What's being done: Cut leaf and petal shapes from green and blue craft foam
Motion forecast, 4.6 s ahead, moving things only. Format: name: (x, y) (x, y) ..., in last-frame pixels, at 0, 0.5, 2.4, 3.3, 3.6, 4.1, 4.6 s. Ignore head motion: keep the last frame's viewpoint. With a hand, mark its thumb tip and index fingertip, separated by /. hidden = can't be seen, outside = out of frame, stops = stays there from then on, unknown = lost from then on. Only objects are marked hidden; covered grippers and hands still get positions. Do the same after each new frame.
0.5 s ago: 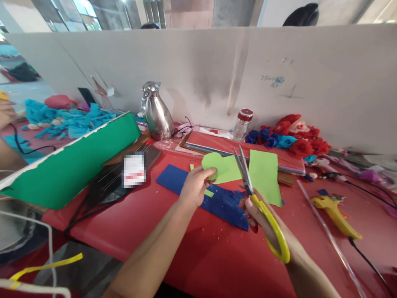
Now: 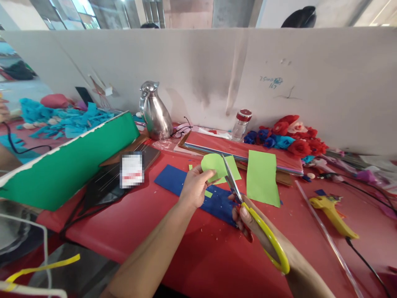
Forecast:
small rounded green foam piece: (213, 167) (213, 167) (216, 172) (208, 168) (205, 166) (209, 170) (211, 172)
left hand: (219, 171)/(217, 167) (219, 170)/(217, 166) (223, 174)/(221, 171) (215, 168)/(212, 165) (211, 165)/(208, 162) (213, 172)/(212, 167) (215, 174)/(214, 169)

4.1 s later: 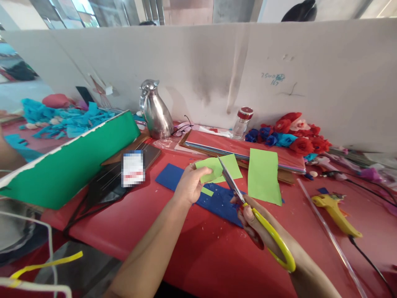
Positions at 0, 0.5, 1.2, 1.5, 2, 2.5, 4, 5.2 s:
yellow and red handled scissors: (249, 207) (251, 207) (251, 205) (263, 209) (283, 217) hidden (319, 234) (319, 234)
small rounded green foam piece: (210, 169) (212, 171) (207, 165) (206, 164) (195, 163) (206, 169) (225, 176) (225, 178)
green foam sheet with cutouts: (231, 167) (231, 167) (231, 167) (231, 167) (231, 167) (229, 171) (253, 188) (255, 189)
left hand: (214, 170)/(213, 166) (216, 173)/(215, 168) (213, 169)/(211, 165) (212, 168)/(207, 168) (198, 165)/(194, 166) (210, 169)/(202, 167) (225, 174)/(217, 177) (223, 177)/(218, 164)

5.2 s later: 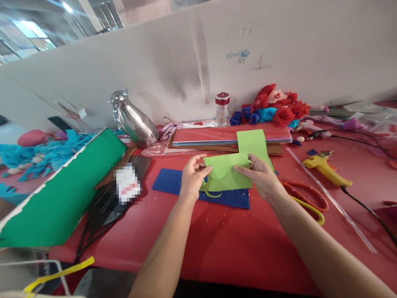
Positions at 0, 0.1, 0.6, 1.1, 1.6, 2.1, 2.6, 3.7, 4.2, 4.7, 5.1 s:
yellow and red handled scissors: (297, 197) (297, 197) (297, 197) (297, 197) (297, 197) (282, 189) (282, 206) (228, 182) (233, 181) (242, 176) (243, 176)
green foam sheet with cutouts: (231, 172) (231, 173) (231, 176) (232, 197) (222, 168) (211, 159) (195, 155) (188, 153) (193, 153) (203, 155) (202, 154)
left hand: (214, 167)/(206, 156) (215, 168)/(208, 157) (209, 168)/(205, 159) (230, 179)/(225, 181) (224, 175)/(216, 172) (214, 166)/(208, 171) (207, 160)/(201, 161) (207, 159)/(199, 160) (210, 161)/(203, 161) (219, 166)/(212, 164) (216, 165)/(209, 165)

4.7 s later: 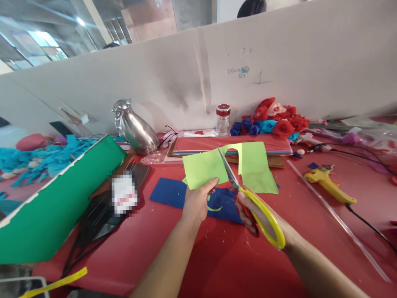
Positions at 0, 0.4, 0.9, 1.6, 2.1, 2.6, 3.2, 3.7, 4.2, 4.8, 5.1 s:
yellow and red handled scissors: (244, 193) (246, 193) (245, 194) (240, 199) (237, 201) (241, 199) (239, 201) (238, 203) (235, 206) stops
green foam sheet with cutouts: (205, 168) (204, 167) (201, 161) (196, 158) (194, 159) (199, 164) (203, 160) (204, 161) (206, 161) (212, 162) (214, 165)
left hand: (220, 179)/(212, 176) (218, 178)/(210, 177) (209, 174)/(202, 171) (194, 171)/(189, 167) (201, 170)/(193, 163) (212, 177)/(206, 168) (203, 175)/(197, 161) (198, 174)/(193, 161) (196, 170)/(192, 164) (205, 175)/(197, 163) (205, 176)/(196, 162)
right hand: (236, 192)/(234, 201) (236, 190)/(243, 206) (236, 190)/(243, 205) (234, 195)/(238, 206) (229, 200)/(232, 207) (237, 200)/(232, 199) (233, 200)/(237, 208) (232, 203)/(233, 209) (228, 208)/(226, 206) (233, 209)/(224, 200) (233, 206)/(226, 201)

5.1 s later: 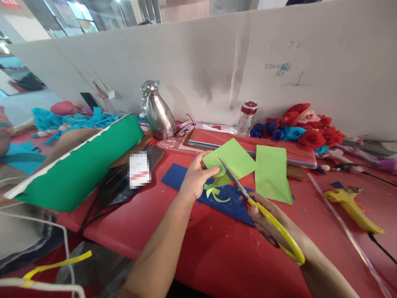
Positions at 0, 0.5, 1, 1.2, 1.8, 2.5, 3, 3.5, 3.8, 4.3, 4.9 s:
yellow and red handled scissors: (253, 204) (254, 204) (253, 203) (250, 204) (263, 190) (345, 195) (300, 195) (268, 194) (269, 194) (284, 198) (284, 198)
small rounded green foam piece: (213, 167) (214, 167) (218, 170) (212, 169) (231, 188) (195, 158) (200, 163) (205, 166) (230, 172) (241, 178) (243, 181)
green foam sheet with cutouts: (231, 161) (231, 162) (234, 169) (220, 176) (247, 164) (307, 175) (274, 203) (242, 229) stops
small rounded green foam piece: hidden hidden hidden hidden (206, 171) (206, 171) (206, 171) (208, 169) (238, 178) (253, 184) (253, 183)
left hand: (223, 169)/(213, 154) (222, 170)/(214, 154) (227, 174)/(219, 156) (219, 174)/(213, 156) (239, 194)/(243, 168) (207, 169)/(205, 159) (203, 167)/(200, 165) (206, 169)/(204, 167) (235, 180)/(229, 167) (250, 186)/(245, 184) (248, 187)/(237, 171)
right hand: (248, 204)/(237, 198) (246, 204)/(238, 200) (244, 200)/(240, 203) (238, 203)/(240, 206) (261, 184)/(251, 191) (306, 194)/(314, 200) unknown

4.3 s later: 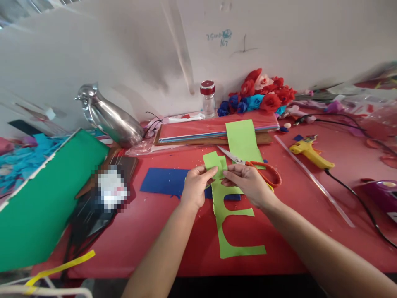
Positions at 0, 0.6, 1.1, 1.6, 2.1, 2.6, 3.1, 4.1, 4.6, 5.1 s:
yellow and red handled scissors: (251, 169) (251, 169) (246, 168) (247, 168) (248, 168) (251, 172) (248, 174) (247, 174) (247, 173) (252, 157)
small rounded green foam piece: (212, 162) (215, 165) (208, 164) (201, 162) (201, 166) (197, 168) (197, 170) (197, 170) (199, 171) (193, 163)
small rounded green foam piece: (220, 166) (221, 165) (211, 164) (202, 162) (201, 166) (196, 169) (196, 170) hidden hidden hidden
left hand: (221, 167)/(218, 167) (221, 169)/(210, 156) (211, 165)/(209, 161) (203, 163)/(201, 160) (202, 168)/(200, 163) (197, 170)/(197, 163) (197, 172)/(198, 164) (198, 173)/(199, 165) (199, 175)/(201, 167) (195, 167)/(192, 158)
right hand: (221, 172)/(222, 174) (218, 176)/(222, 174) (254, 176)/(254, 167) unknown

